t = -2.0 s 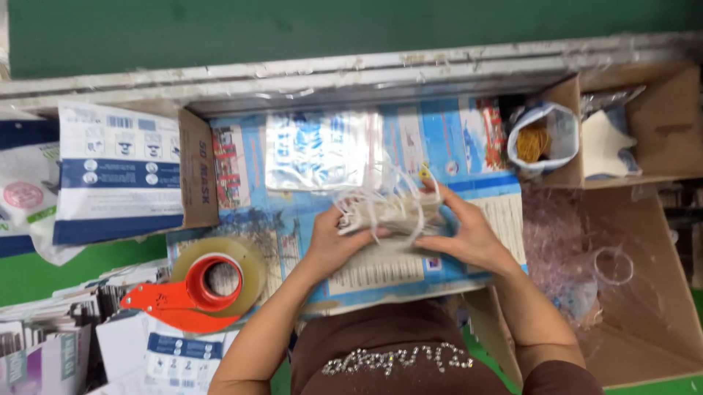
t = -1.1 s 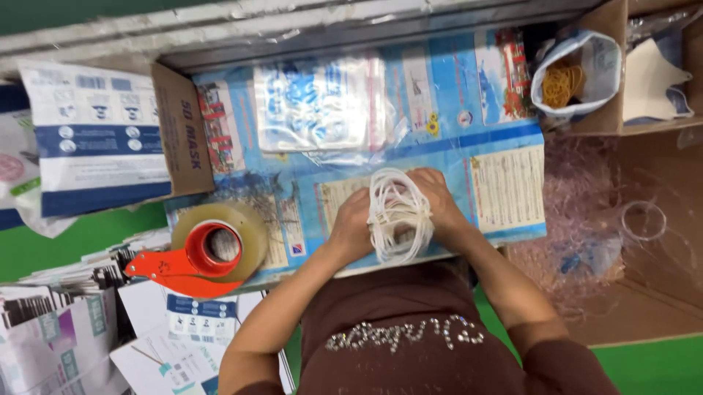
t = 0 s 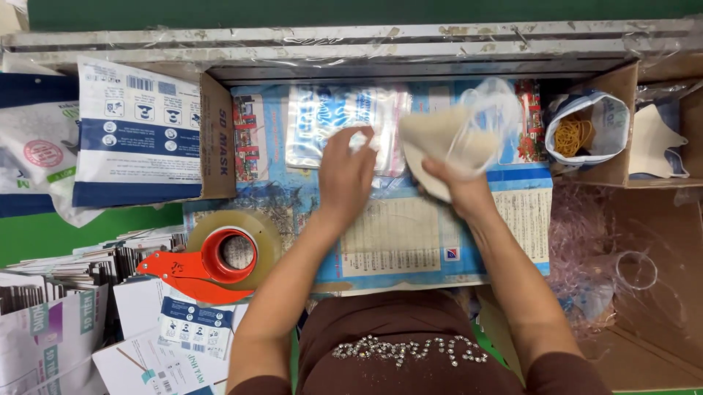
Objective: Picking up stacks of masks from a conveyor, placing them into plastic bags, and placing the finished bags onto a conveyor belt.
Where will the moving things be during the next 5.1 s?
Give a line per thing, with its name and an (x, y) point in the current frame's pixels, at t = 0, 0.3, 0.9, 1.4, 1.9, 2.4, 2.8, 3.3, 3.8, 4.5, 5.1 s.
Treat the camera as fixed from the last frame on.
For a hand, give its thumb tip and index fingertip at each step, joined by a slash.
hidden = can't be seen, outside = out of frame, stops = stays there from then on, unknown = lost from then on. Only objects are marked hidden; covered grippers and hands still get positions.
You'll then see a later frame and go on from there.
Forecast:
stack of cream face masks: (450, 145) (428, 127) (440, 222) (416, 274) (431, 248) (430, 286) (416, 267) (443, 288) (437, 278) (440, 304) (436, 285)
clear plastic bag: (345, 128) (345, 128) (358, 230) (413, 269) (432, 241) (429, 280) (418, 261) (443, 283) (440, 270) (440, 296) (436, 285)
left hand: (385, 158)/(382, 145) (368, 125)/(367, 123) (391, 237)/(368, 184) (429, 273)/(426, 245) (418, 241)/(415, 232) (428, 266)/(426, 209) (413, 247)/(418, 207) (442, 266)/(446, 211) (426, 246)/(439, 226) (419, 255)/(436, 237) (390, 271)/(392, 271)
right hand: (419, 170)/(420, 150) (408, 151)/(412, 131) (418, 244)/(420, 225) (430, 261)/(422, 258) (457, 256)/(467, 255) (437, 227)/(438, 205) (615, 241)/(615, 241) (457, 229)/(462, 215) (682, 279)/(684, 299) (478, 262)/(469, 254) (477, 258)/(484, 249)

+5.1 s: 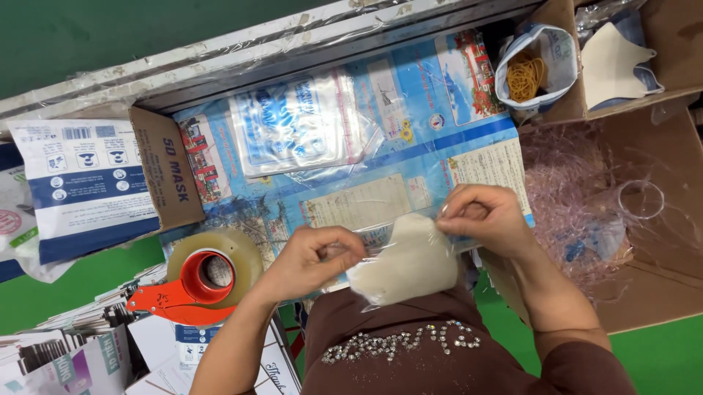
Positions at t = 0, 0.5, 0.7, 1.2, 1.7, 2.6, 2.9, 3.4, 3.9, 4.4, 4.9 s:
stack of cream face masks: (406, 263) outside (1, 1) (1, 1) (1, 1) hidden hidden hidden hidden hidden hidden
clear plastic bag: (404, 263) (128, 0) (7, 3) (7, 3) (7, 3) hidden hidden hidden hidden hidden hidden
stack of cream face masks: hidden outside outside outside outside outside (392, 63) (363, 182) (368, 218) (384, 254) (368, 98)
left hand: (356, 258)/(359, 258) (174, 98)/(153, 79) (348, 149)/(351, 134) (412, 201)/(421, 195) (439, 205)/(445, 200) (436, 200)/(442, 196) (368, 158)/(331, 104) (371, 225)/(339, 156) (382, 228)/(379, 203) (380, 259)/(387, 231) (317, 119)/(302, 104)
right hand: (446, 228)/(450, 217) (421, 161)/(419, 151) (410, 114)/(406, 95) outside outside outside (433, 83)/(428, 39) (381, 216)/(386, 171) (385, 220)/(380, 190) (385, 235)/(381, 192) (355, 130)/(355, 108)

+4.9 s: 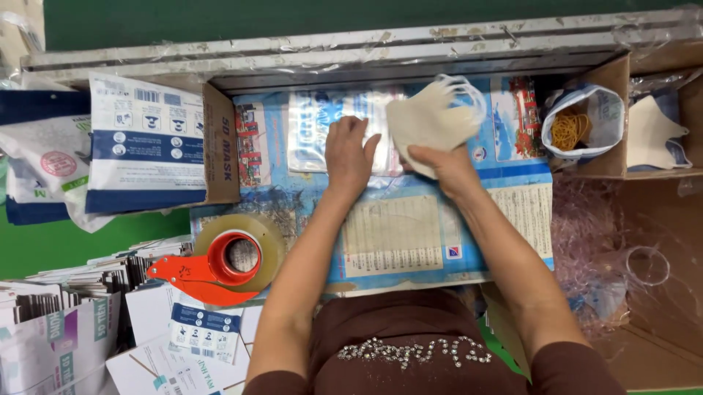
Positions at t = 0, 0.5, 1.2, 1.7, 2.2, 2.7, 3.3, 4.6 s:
stack of cream face masks: (433, 124) (436, 165) (420, 259) (416, 254) (415, 252) (422, 275) (417, 263) (429, 249)
clear plastic bag: (343, 132) (347, 150) (409, 256) (414, 248) (413, 243) (418, 266) (418, 254) (426, 248)
left hand: (379, 135)/(369, 118) (383, 179)/(383, 173) (440, 286)/(452, 246) (416, 243)/(411, 231) (403, 239)/(403, 212) (412, 250)/(404, 197) (404, 235)/(417, 214) (382, 245)/(382, 237)
right hand: (411, 151)/(412, 130) (414, 184)/(411, 167) (404, 275)/(397, 256) (431, 243)/(432, 231) (465, 197)/(472, 186) (417, 212)/(416, 191) (583, 265)/(581, 266) (503, 195)/(508, 183)

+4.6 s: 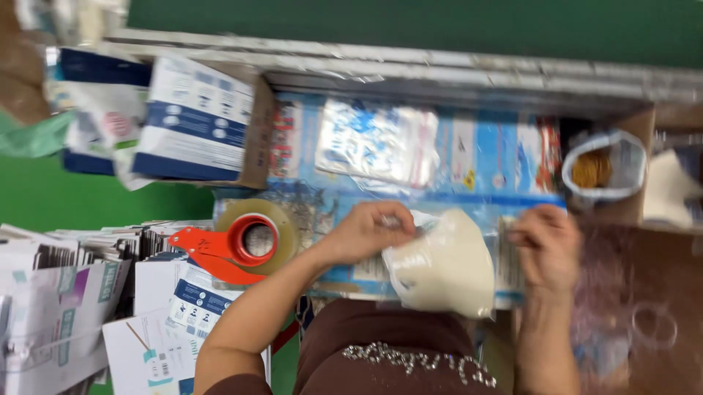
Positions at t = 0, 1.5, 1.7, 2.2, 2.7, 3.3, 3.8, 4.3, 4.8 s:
stack of cream face masks: (445, 263) outside outside outside hidden hidden hidden hidden hidden
clear plastic bag: (442, 261) outside outside outside hidden hidden hidden hidden hidden
stack of cream face masks: hidden hidden hidden outside outside outside (438, 156) (436, 227) (416, 222)
left hand: (408, 242)/(409, 235) (474, 232)/(480, 230) (471, 232)/(478, 229) (477, 239)/(484, 234) (478, 236)/(484, 234) (479, 235)/(484, 234) (424, 191)/(421, 170) (402, 250)/(395, 187) (401, 260)/(411, 232)
right hand: (529, 220)/(536, 209) (528, 42)/(555, 21) (529, 38)/(554, 15) (541, 39)/(569, 12) (539, 33)/outside outside (457, 213)/(453, 182) (459, 260)/(457, 220) (415, 240)/(423, 223)

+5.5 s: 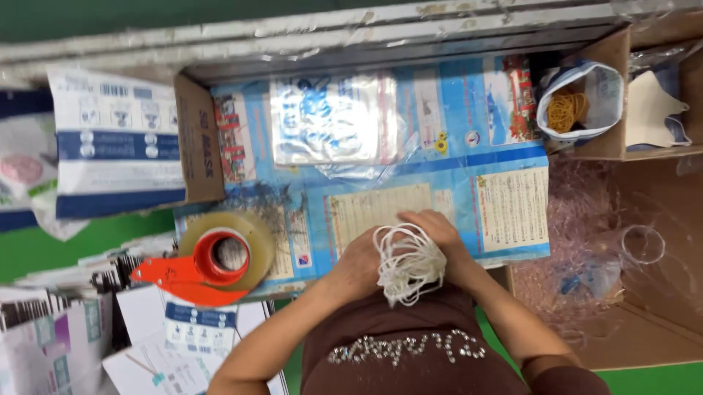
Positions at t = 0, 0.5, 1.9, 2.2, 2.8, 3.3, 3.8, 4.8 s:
stack of cream face masks: (411, 263) (390, 120) (397, 274) (401, 295) (393, 387) hidden (464, 325) (480, 327)
clear plastic bag: (334, 118) (325, 118) (399, 247) (403, 265) (401, 284) (423, 320) (439, 280) (477, 324)
left hand: (404, 269)/(409, 247) (361, 120)/(351, 102) (417, 280)/(407, 216) (418, 259)/(411, 250) (403, 240)/(400, 198) (410, 248)/(404, 190) (401, 225)/(417, 207) (369, 272)/(387, 272)
right hand: (399, 253)/(401, 221) (407, 127)/(404, 112) (407, 258)/(394, 242) (406, 253)/(406, 245) (416, 222)/(420, 212) (425, 200)/(425, 188) (594, 252)/(590, 256) (478, 266)/(477, 250)

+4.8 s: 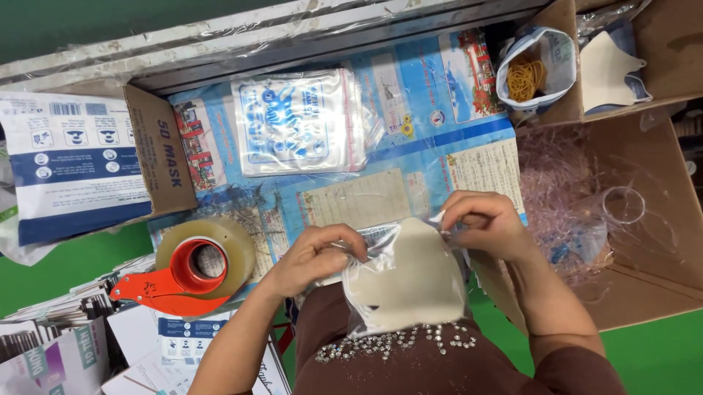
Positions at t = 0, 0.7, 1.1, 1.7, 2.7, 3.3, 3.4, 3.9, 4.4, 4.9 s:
stack of cream face masks: hidden outside outside outside outside outside outside (311, 157) (352, 204) (370, 206)
left hand: (342, 260)/(360, 258) (257, 120)/(245, 89) (417, 202)/(422, 195) (435, 205)/(440, 198) (438, 203)/(442, 196) (438, 207)/(443, 202) (437, 206)/(442, 201) (349, 178)/(341, 158) (354, 236)/(350, 199) (275, 192)/(348, 208)
right hand: (450, 243)/(448, 228) (411, 164)/(408, 153) outside outside outside outside outside (401, 191)/(399, 110) (389, 233)/(390, 188) (425, 213)/(418, 178)

